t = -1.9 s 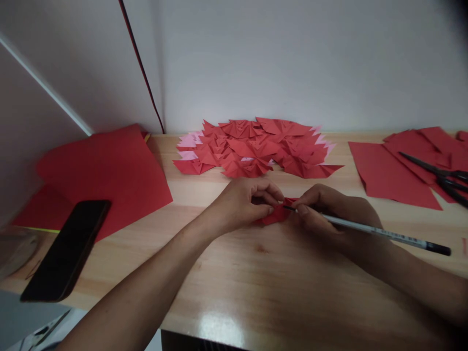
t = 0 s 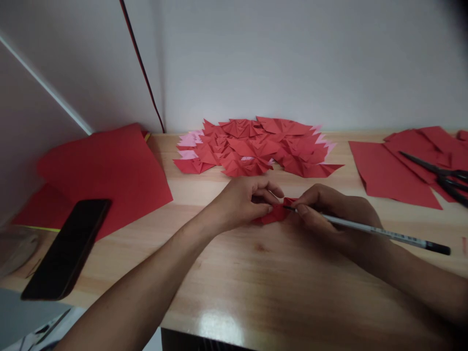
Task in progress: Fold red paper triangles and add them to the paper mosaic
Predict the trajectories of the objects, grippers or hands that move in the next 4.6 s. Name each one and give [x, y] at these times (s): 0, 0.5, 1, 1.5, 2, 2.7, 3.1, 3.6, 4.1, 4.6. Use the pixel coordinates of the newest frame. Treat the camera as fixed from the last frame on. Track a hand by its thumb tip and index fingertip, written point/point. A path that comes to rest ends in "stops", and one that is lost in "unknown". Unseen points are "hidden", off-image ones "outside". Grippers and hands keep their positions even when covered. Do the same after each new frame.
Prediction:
white pen with black ends: [369, 229] [369, 228] [368, 229] [367, 228] [381, 228] [369, 229] [367, 228] [366, 228] [367, 228] [361, 229]

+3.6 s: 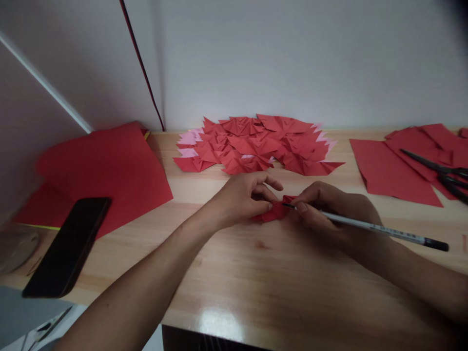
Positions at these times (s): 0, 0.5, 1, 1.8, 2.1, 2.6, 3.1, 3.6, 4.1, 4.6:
white pen with black ends: [367, 225] [368, 225] [362, 226] [360, 225] [360, 225] [361, 226] [355, 217] [349, 209] [352, 196] hidden
small folded red paper piece: [280, 209] [280, 209] [279, 210] [279, 210] [279, 210] [279, 210] [286, 205] [282, 198] [284, 181] [265, 173]
left hand: [270, 210]/[283, 193] [272, 209]/[282, 193] [271, 210]/[282, 193] [269, 210]/[282, 193] [269, 210]/[282, 193] [269, 210]/[282, 193] [271, 208]/[284, 191] [269, 197]/[280, 186] [265, 183]/[259, 173] [256, 172]/[247, 167]

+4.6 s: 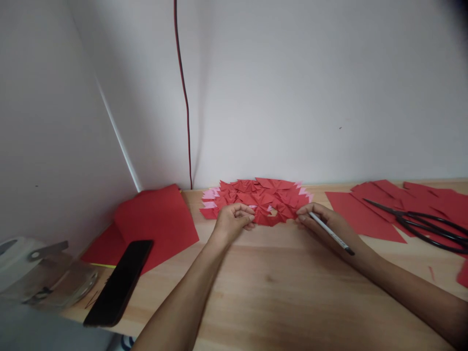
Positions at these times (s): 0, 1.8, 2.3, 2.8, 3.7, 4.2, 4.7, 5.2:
white pen with black ends: hidden [313, 227] [313, 229] [370, 205] [335, 220] stops
small folded red paper piece: [266, 218] hidden [229, 182] stops
red paper square: [360, 215] [360, 215] [360, 215] [360, 215] [350, 206] [322, 220] [284, 240] [279, 224]

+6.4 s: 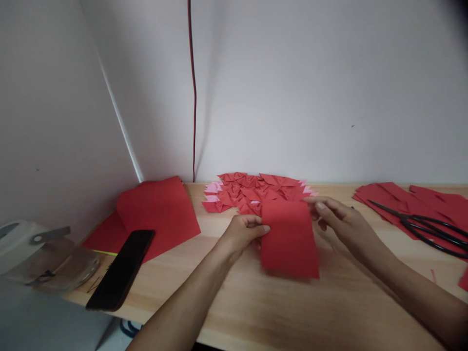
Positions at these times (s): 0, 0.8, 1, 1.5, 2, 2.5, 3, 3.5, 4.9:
red paper square: [289, 239] [275, 210] [277, 213] [269, 228] [264, 248] [271, 243] [265, 242] [264, 239] [264, 237]
left hand: [275, 229]/[269, 230] [265, 216]/[260, 209] [261, 210]/[260, 205] [258, 227]/[253, 222] [268, 283]/[265, 272] [265, 254]/[265, 237] [264, 255]/[272, 252] [259, 253]/[270, 247] [263, 249]/[271, 250]
right hand: [314, 203]/[308, 209] [307, 221]/[296, 213] [309, 222]/[297, 216] [301, 233]/[289, 234] [298, 251]/[285, 252] [297, 240]/[300, 250] [294, 239]/[303, 251] [293, 235]/[304, 249] [296, 278]/[268, 258]

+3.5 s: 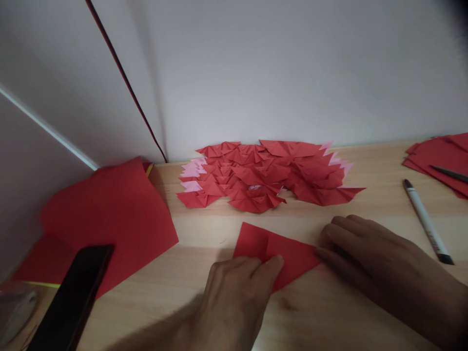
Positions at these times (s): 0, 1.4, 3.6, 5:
red paper square: [272, 253] [271, 249] [291, 276] [282, 262]
left hand: [264, 273]/[281, 262] [272, 272]/[282, 266] [289, 303]/[298, 290] [287, 290]/[301, 285]
right hand: [321, 246]/[334, 261] [328, 316]/[280, 287] [338, 262]/[339, 273] [330, 256]/[331, 269]

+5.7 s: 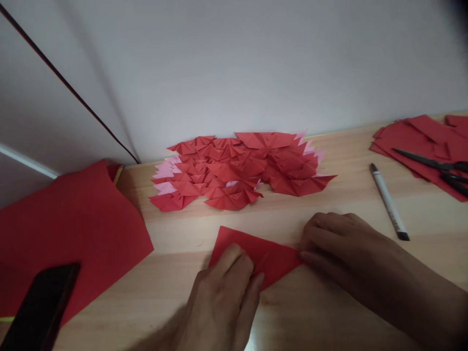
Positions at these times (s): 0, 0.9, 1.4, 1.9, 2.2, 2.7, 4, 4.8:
red paper square: [257, 258] [255, 259] [255, 258] [256, 257] [258, 256] [258, 251] [247, 277] [237, 272]
left hand: [250, 274]/[253, 292] [243, 271]/[239, 301] [243, 267]/[243, 293] [239, 265]/[244, 289] [237, 265]/[252, 252] [267, 285]/[299, 262] outside/[244, 315] outside/[284, 265]
right hand: [300, 249]/[311, 262] [300, 247]/[313, 258] [304, 245]/[314, 260] [312, 244]/[312, 261] [319, 247]/[309, 260] [314, 244]/[308, 254] [344, 316]/[298, 283] [337, 324]/[296, 282]

